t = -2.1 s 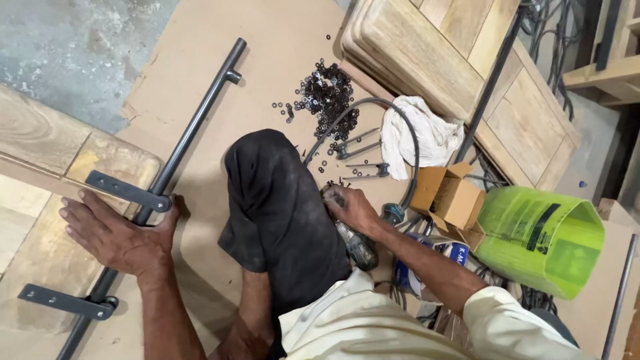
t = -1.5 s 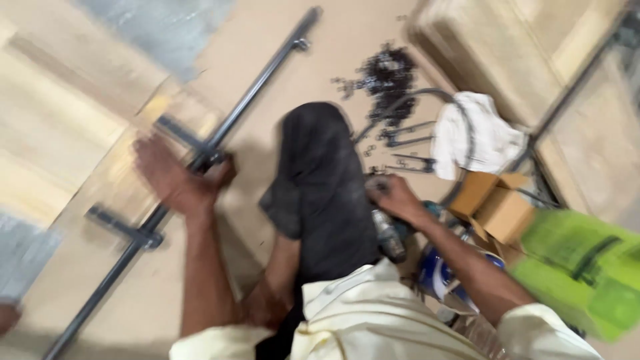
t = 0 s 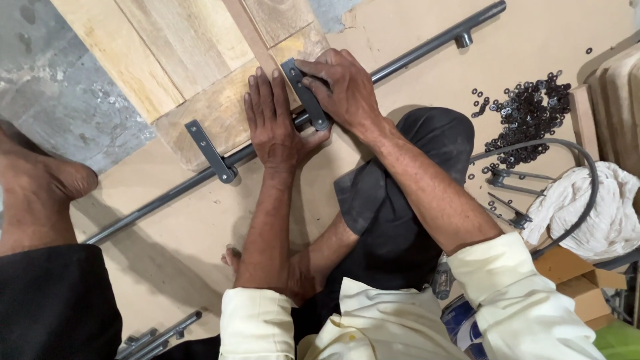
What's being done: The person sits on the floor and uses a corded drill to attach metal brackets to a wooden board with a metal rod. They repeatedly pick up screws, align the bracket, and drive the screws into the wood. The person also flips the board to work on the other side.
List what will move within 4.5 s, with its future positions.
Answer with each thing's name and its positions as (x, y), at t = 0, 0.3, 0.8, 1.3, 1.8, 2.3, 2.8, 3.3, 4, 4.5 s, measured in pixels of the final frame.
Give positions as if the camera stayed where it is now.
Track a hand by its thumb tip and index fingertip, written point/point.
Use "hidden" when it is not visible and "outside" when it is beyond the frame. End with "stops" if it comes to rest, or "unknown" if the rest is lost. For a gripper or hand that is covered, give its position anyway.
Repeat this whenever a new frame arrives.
teal corded drill: (441, 280) (441, 280) (441, 280) (443, 261) (522, 258) (365, 129) (340, 116) (339, 107) (319, 107) (321, 102)
flat metal bracket with holes: (306, 95) (303, 95) (297, 105) stops
left hand: (324, 117)/(273, 75) (321, 117)/(270, 74) (329, 115)/(268, 72) (315, 125)/(265, 76) (313, 122)/(253, 78) (324, 135)/(259, 78) (331, 136)/(261, 84) (328, 133)/(263, 86) (333, 128)/(267, 87) (330, 127)/(270, 86)
right hand: (305, 81)/(300, 60) (304, 81)/(298, 59) (465, 183)/(462, 163) (452, 272)/(454, 243) (511, 247)/(534, 234) (367, 151)/(377, 100) (354, 145)/(362, 101) (352, 137)/(363, 98) (334, 135)/(351, 85) (339, 133)/(350, 86)

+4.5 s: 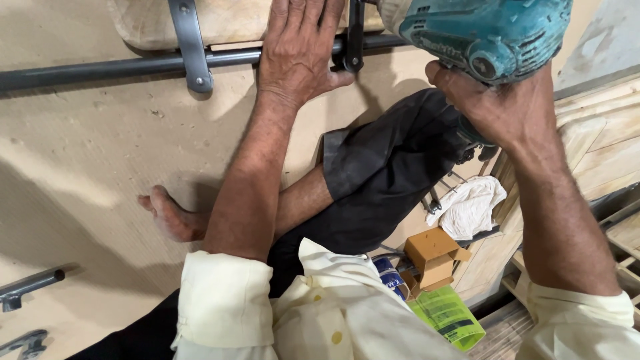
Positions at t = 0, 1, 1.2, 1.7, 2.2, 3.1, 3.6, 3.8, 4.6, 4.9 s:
teal corded drill: (480, 32) (467, 26) (463, 26) (482, 43) (478, 40) (477, 34) (467, 28) (475, 32) (452, 224) (389, 239)
left hand: (348, 73)/outside (346, 70)/outside (345, 68)/outside (342, 73)/outside (341, 72)/outside (346, 73)/outside (341, 69)/outside (339, 68)/outside (345, 58)/outside (355, 57)/outside
right hand: (431, 78)/(456, 37) (422, 60)/(449, 32) (423, 61)/(451, 23) (411, 75)/(432, 27) (424, 70)/(441, 33) (426, 62)/(441, 24) (420, 52)/(439, 19) (414, 61)/(444, 14) (429, 253)/(454, 211) (385, 255)/(397, 233)

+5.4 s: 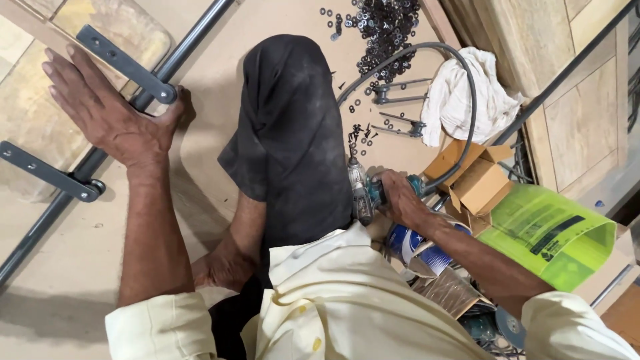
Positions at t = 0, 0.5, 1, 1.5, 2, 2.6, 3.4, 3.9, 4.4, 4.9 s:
teal corded drill: (368, 195) (355, 203) stops
flat metal bracket with holes: (127, 65) (127, 65) (127, 65) (127, 79) (126, 92) (109, 75) (109, 75) (116, 97) (105, 99) (105, 92)
left hand: (175, 96)/(72, 54) (171, 97)/(54, 53) (163, 103)/(31, 63) (147, 98)/(18, 67) (158, 112)/(30, 73) (157, 113)/(20, 75) (154, 112)/(10, 90) (152, 112)/(16, 91) (155, 116)/(19, 85) (155, 115)/(21, 82)
right hand: (379, 206)/(376, 179) (388, 194)/(369, 158) (83, 36)/(81, 26) unknown

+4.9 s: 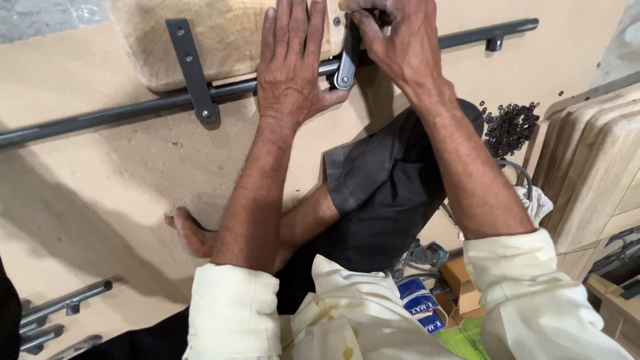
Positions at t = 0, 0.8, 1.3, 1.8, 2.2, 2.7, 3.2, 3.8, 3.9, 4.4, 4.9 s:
teal corded drill: (416, 258) (416, 258) (416, 258) (416, 258) (416, 258) (419, 240) (537, 233) (440, 42) (440, 41) (437, 31) (428, 34)
left hand: (343, 86)/(313, 3) (339, 85)/(316, 6) (340, 82)/(314, 8) (340, 87)/(314, 9) (337, 82)/(312, 11) (357, 73)/outside (346, 82)/(313, 7) (353, 86)/(317, 0) (352, 87)/(319, 1) stops
right hand: (359, 15)/(359, 8) (349, 23)/outside (384, 10)/(383, 10) unknown

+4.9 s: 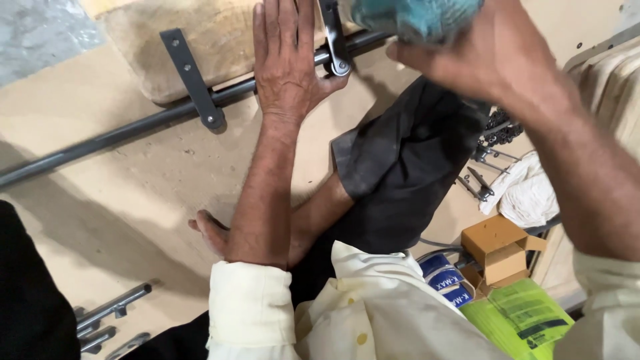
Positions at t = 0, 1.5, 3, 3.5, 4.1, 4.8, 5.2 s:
teal corded drill: (418, 18) (447, 224) (447, 224) (447, 224) (480, 247) (441, 74) (422, 62)
left hand: (343, 74)/outside (366, 74)/outside (351, 75)/outside (350, 80)/outside (344, 76)/(310, 4) (349, 90)/(297, 2) (347, 92)/(300, 2)
right hand: (402, 62)/(421, 18) (470, 143)/(476, 137) (453, 171)/(458, 168) (452, 198)/(450, 190) (459, 251)/(479, 231) (427, 98)/(438, 54) (411, 96)/(422, 43)

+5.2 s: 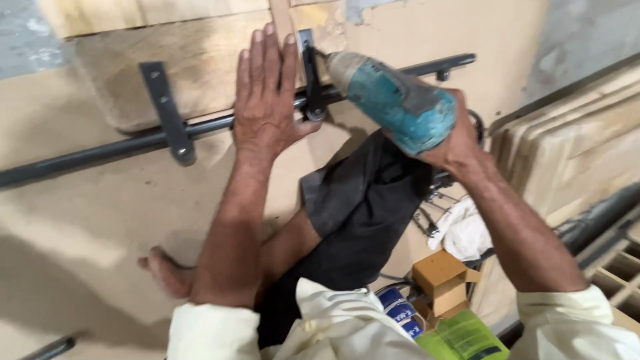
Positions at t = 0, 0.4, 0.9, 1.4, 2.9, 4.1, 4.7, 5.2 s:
teal corded drill: (395, 102) (397, 70) (378, 44) (367, 45) (406, 243) hidden hidden hidden
left hand: (323, 124)/(287, 39) (322, 114)/(282, 42) (318, 111)/(282, 42) (319, 106)/(281, 39) (351, 177)/(359, 141) (235, 160)/(184, 70) (234, 148)/(179, 65) (231, 148)/(179, 64)
right hand: (385, 131)/(393, 86) (377, 105)/(376, 75) (367, 88)/(386, 46) (364, 83)/(391, 39) (413, 263)/(420, 234) (237, 43)/(215, 20) (234, 108)/(220, 67) (235, 105)/(221, 60)

